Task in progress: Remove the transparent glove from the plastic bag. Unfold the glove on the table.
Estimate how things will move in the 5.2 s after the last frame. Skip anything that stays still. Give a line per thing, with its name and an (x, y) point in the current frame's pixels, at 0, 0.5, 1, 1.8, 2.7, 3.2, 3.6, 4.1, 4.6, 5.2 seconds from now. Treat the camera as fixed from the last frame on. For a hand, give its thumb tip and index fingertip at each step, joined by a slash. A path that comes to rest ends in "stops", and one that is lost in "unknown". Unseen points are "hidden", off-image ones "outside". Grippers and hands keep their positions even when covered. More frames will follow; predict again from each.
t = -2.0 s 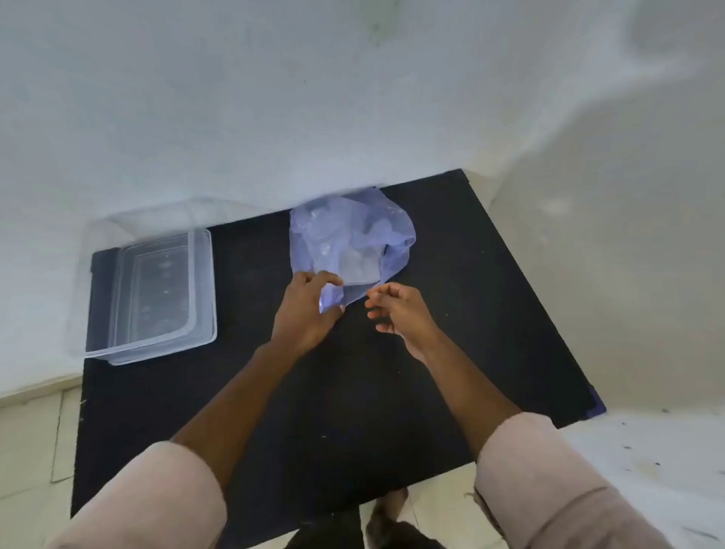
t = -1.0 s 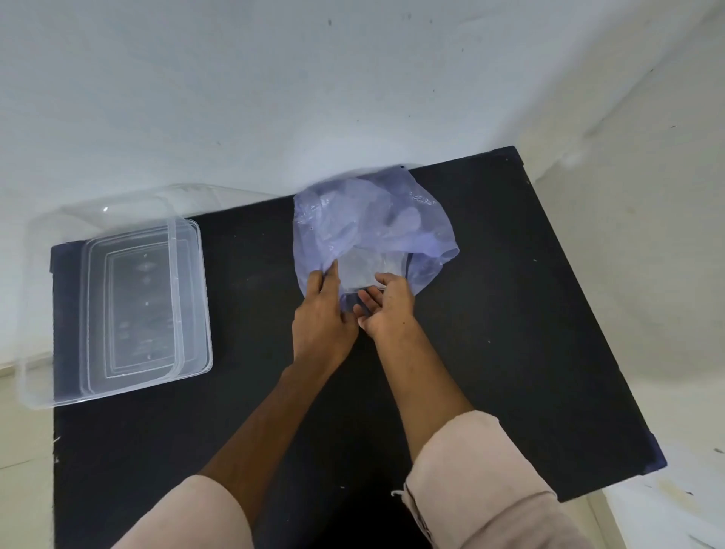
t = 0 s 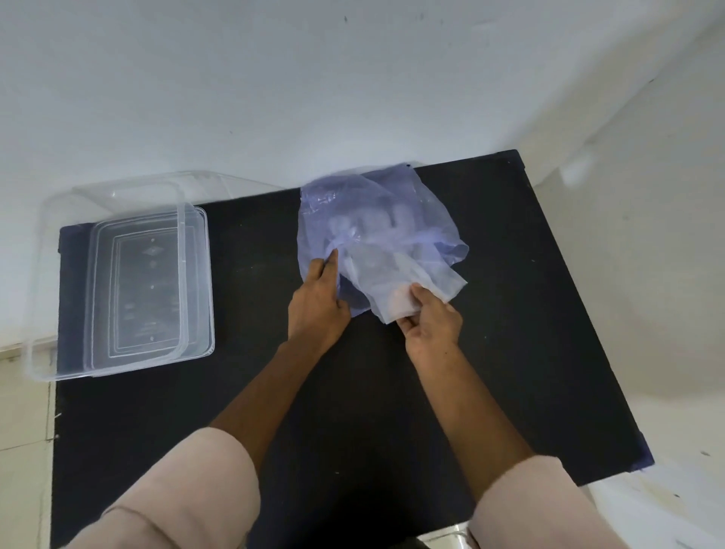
transparent plastic glove: (391, 269) (410, 350) (361, 415) (331, 427) (329, 414) (327, 418) (326, 423) (327, 417) (328, 412) (325, 428)
transparent plastic glove: (387, 269) (410, 358) (357, 429) (321, 443) (315, 436) (310, 446) (306, 457) (301, 463) (295, 471) (298, 509)
left hand: (334, 297)/(332, 249) (352, 391)/(334, 367) (335, 445)/(336, 448) (296, 405)/(274, 378) (249, 507)/(258, 503) (256, 503)/(276, 523) (262, 498)/(285, 501) (257, 497)/(279, 493) (258, 498)/(275, 488) (286, 520)/(276, 479)
right hand: (406, 287)/(416, 283) (427, 397)/(436, 385) (378, 472)/(388, 455) (364, 470)/(371, 463) (317, 507)/(315, 471) (318, 510)/(314, 474) (272, 542)/(311, 473) (282, 504)/(314, 466) (296, 490)/(308, 478) (333, 470)/(336, 479)

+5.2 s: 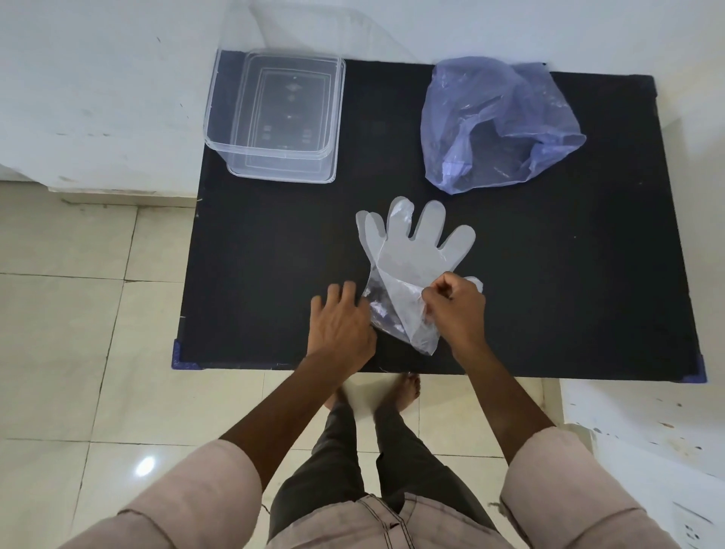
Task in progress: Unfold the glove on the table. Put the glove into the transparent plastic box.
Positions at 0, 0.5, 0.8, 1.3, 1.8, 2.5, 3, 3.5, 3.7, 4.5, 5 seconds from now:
transparent plastic glove: (415, 269) (418, 263) (419, 261) (426, 261) (424, 260) (437, 255) (471, 186) (503, 152) (494, 179) (482, 211) (515, 156)
left hand: (376, 320)/(369, 292) (399, 356)/(404, 306) (396, 358)/(405, 306) (405, 355)/(415, 306) (428, 365)/(429, 311) (424, 362)/(419, 311) (424, 363)/(419, 312) (428, 363)/(422, 311) (441, 318)/(438, 280) (483, 135)/(481, 130) (496, 73)/(492, 77)
right hand: (426, 289)/(428, 297) (403, 297)/(417, 297) (413, 299)/(413, 305) (457, 257)/(454, 260) (449, 256)/(450, 262) (469, 221)/(465, 223) (531, 129)/(520, 134) (543, 104)/(531, 108) (510, 138)/(500, 141) (517, 189)/(531, 163) (622, 132)/(618, 135)

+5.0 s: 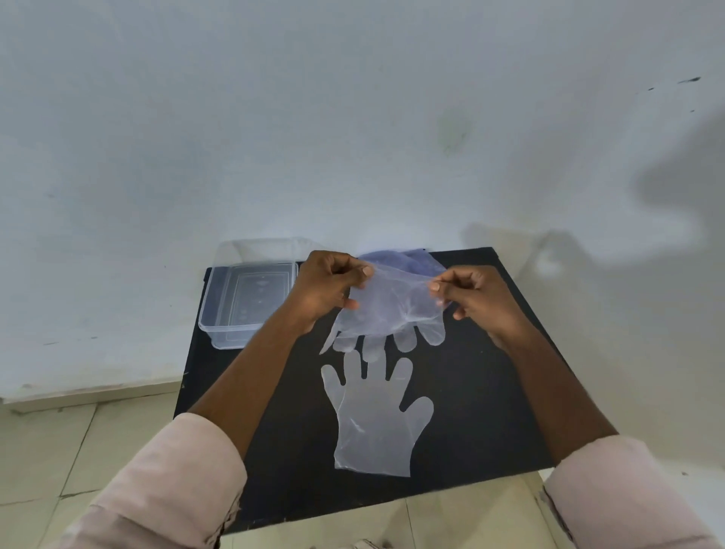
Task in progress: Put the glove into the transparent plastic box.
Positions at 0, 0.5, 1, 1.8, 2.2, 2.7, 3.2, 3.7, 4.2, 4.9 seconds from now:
transparent plastic glove: (391, 306) (398, 294) (384, 284) (247, 223) (236, 211) (252, 259) (250, 273) (253, 286) (253, 294) (255, 295)
left hand: (369, 272)/(369, 272) (365, 253)/(377, 263) (351, 246)/(360, 256) (215, 188)/(225, 186) (210, 205)/(214, 212) (233, 270)/(234, 277) (242, 291)/(243, 289) (236, 322)/(250, 312) (231, 331)/(245, 328) (235, 328)/(244, 315)
right hand: (435, 288)/(431, 289) (441, 262)/(436, 268) (427, 251)/(423, 254) (276, 185)/(267, 181) (262, 205)/(261, 213) (262, 276)/(263, 281) (251, 288)/(257, 286) (256, 316)/(258, 309) (267, 317)/(263, 312) (253, 321)/(249, 314)

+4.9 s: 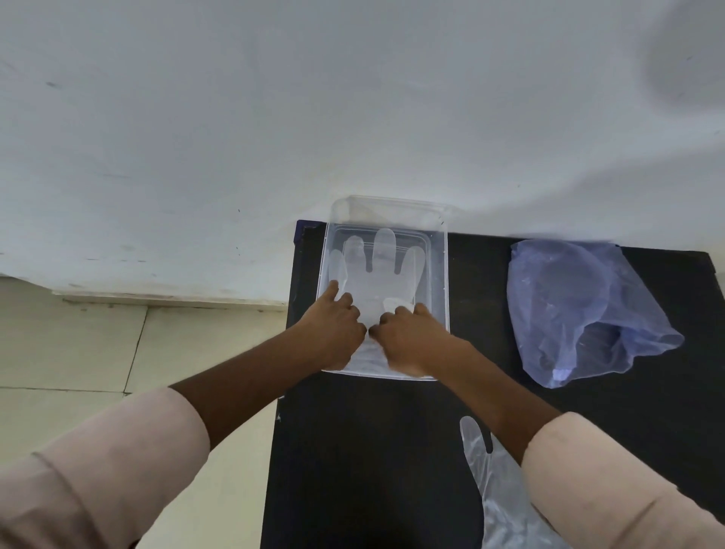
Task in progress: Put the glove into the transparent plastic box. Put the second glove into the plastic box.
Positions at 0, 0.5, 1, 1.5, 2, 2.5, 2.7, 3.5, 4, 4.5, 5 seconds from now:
transparent plastic glove: (377, 297) (375, 296) (376, 295) (385, 313) stops
transparent plastic glove: (510, 496) (510, 496) (510, 496) (510, 496) (510, 496) (510, 496) (510, 496) (509, 479) (512, 483) (523, 481) (532, 480)
left hand: (353, 353)/(359, 323) (349, 354)/(353, 321) (351, 353)/(354, 320) (395, 291)/(399, 275) (545, 371)/(550, 365) (588, 542)/(599, 542) outside outside/(468, 548) outside outside/(490, 510) outside/(512, 542)
right hand: (381, 350)/(369, 328) (368, 338)/(378, 319) (378, 320)/(416, 290) (425, 301)/(425, 289) (569, 371)/(555, 361) outside/(626, 545) outside outside outside outside outside

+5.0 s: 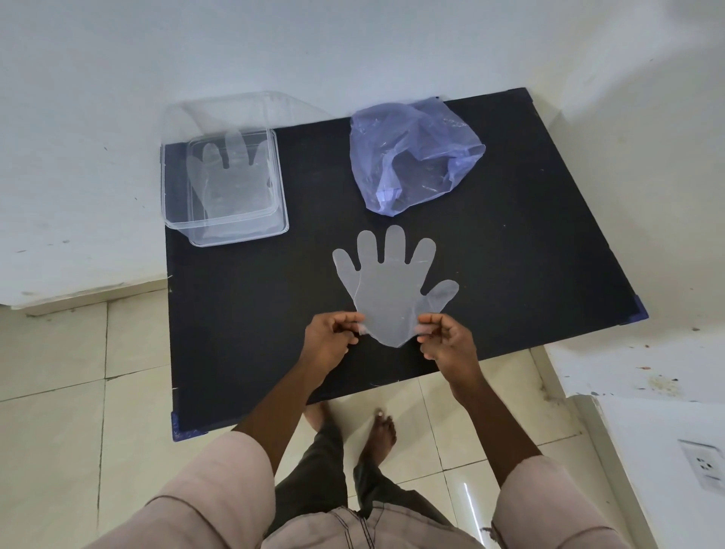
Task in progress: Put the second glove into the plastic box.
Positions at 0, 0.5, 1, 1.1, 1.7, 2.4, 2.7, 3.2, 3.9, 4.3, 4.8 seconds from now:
transparent plastic glove: (391, 289) (394, 290) (394, 286) (394, 286) (397, 298) (356, 263) (267, 184) (180, 34) (229, 151) (238, 179) (242, 188)
left hand: (346, 334)/(360, 319) (355, 343)/(359, 321) (367, 324)/(365, 310) (368, 318)/(369, 312) (366, 297)/(367, 298) (308, 208)/(317, 213) (189, 110)/(205, 116) outside (186, 150)/(191, 165) (211, 192)/(216, 200) (213, 217)/(218, 212)
right hand: (422, 342)/(420, 322) (429, 314)/(424, 314) (431, 309)/(426, 310) (431, 309)/(427, 310) (433, 304)/(432, 302) (390, 215)/(385, 217) (286, 108)/(277, 104) outside (229, 159)/(232, 164) (229, 180)/(233, 182) (239, 207)/(240, 196)

